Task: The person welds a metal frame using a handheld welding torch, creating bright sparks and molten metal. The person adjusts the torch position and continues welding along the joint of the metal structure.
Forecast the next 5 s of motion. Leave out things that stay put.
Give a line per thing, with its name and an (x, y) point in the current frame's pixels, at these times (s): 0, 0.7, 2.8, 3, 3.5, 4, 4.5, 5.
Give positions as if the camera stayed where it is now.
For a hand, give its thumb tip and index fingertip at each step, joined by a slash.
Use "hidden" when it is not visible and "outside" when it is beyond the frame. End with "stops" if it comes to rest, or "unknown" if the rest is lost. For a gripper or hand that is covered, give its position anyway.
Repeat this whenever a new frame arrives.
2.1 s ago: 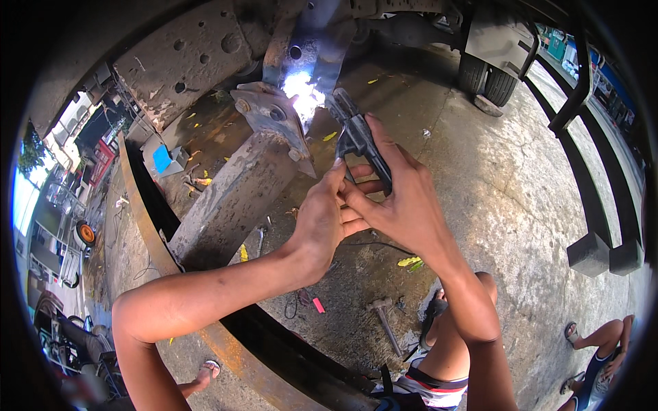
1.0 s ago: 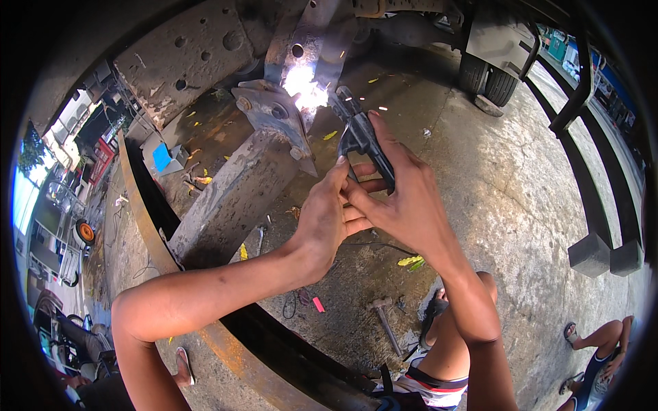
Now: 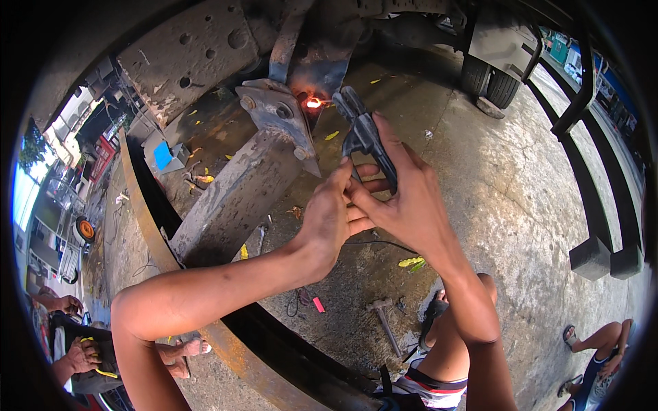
right hand: (355, 186)/(377, 119) (356, 180)/(380, 113) (351, 184)/(372, 120) (351, 181)/(371, 118) (342, 178)/(366, 114) (349, 179)/(372, 116) (339, 181)/(365, 117) (349, 181)/(372, 117)

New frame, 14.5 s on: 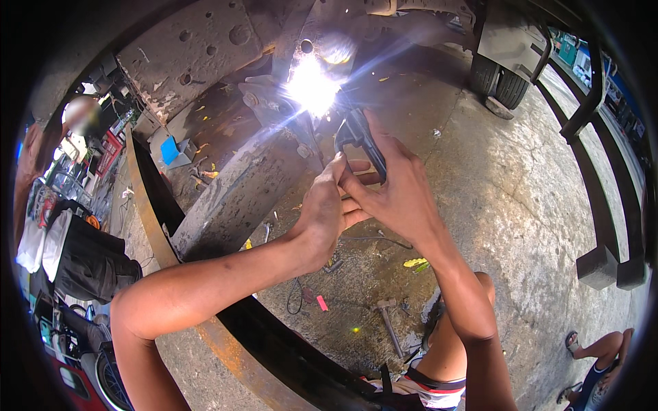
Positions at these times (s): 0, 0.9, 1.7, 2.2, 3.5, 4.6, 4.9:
black welding electrode holder: (357, 126) (389, 103) (360, 115) (374, 124) (362, 120) stops
left hand: (337, 153)/(367, 168) (352, 139)/(388, 161) (340, 137)/(375, 152) (346, 146)/(379, 153) (339, 140)/(372, 155) (339, 143)/(372, 159) (342, 144)/(377, 161)
right hand: (343, 178)/(367, 112) (370, 154)/(404, 89) (357, 163)/(371, 102) (362, 162)/(377, 104) (357, 166)/(369, 104) (354, 171)/(371, 105) (359, 172)/(380, 107)

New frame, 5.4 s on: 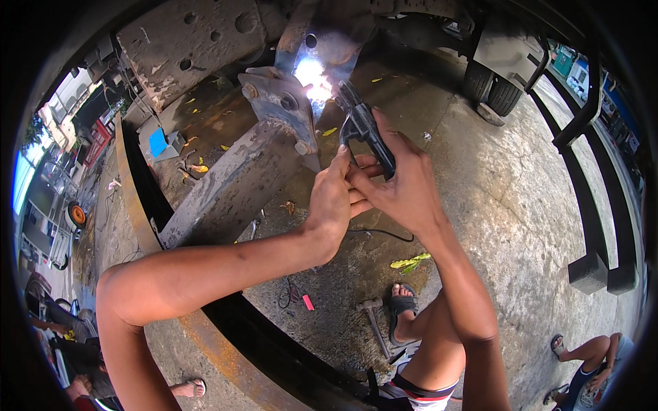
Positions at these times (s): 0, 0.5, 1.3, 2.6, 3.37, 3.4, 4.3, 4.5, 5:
left hand: (341, 142)/(374, 162) (339, 142)/(370, 161) (328, 141)/(366, 158) (329, 143)/(365, 162) (330, 151)/(366, 169) (330, 149)/(367, 167) stops
right hand: (352, 172)/(378, 110) (351, 171)/(376, 107) (341, 169)/(366, 108) (340, 171)/(367, 112) (340, 179)/(370, 117) (341, 177)/(370, 115) stops

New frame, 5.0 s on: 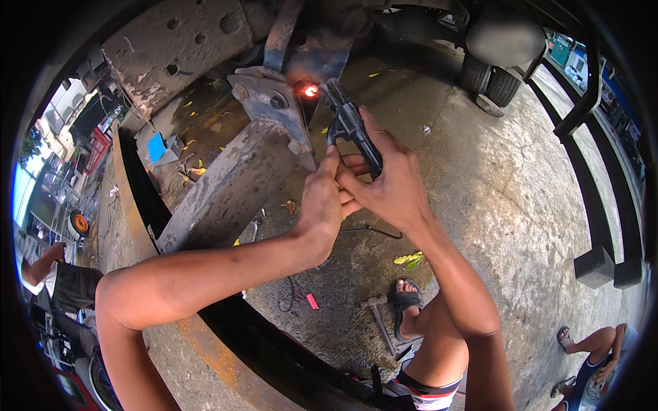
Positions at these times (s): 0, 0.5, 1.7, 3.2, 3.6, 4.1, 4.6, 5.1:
right hand: (335, 171)/(364, 110) (335, 171)/(362, 107) (344, 167)/(368, 105) (334, 163)/(355, 100) (338, 164)/(361, 105) (333, 165)/(360, 102) (341, 165)/(366, 102) (341, 167)/(363, 108)

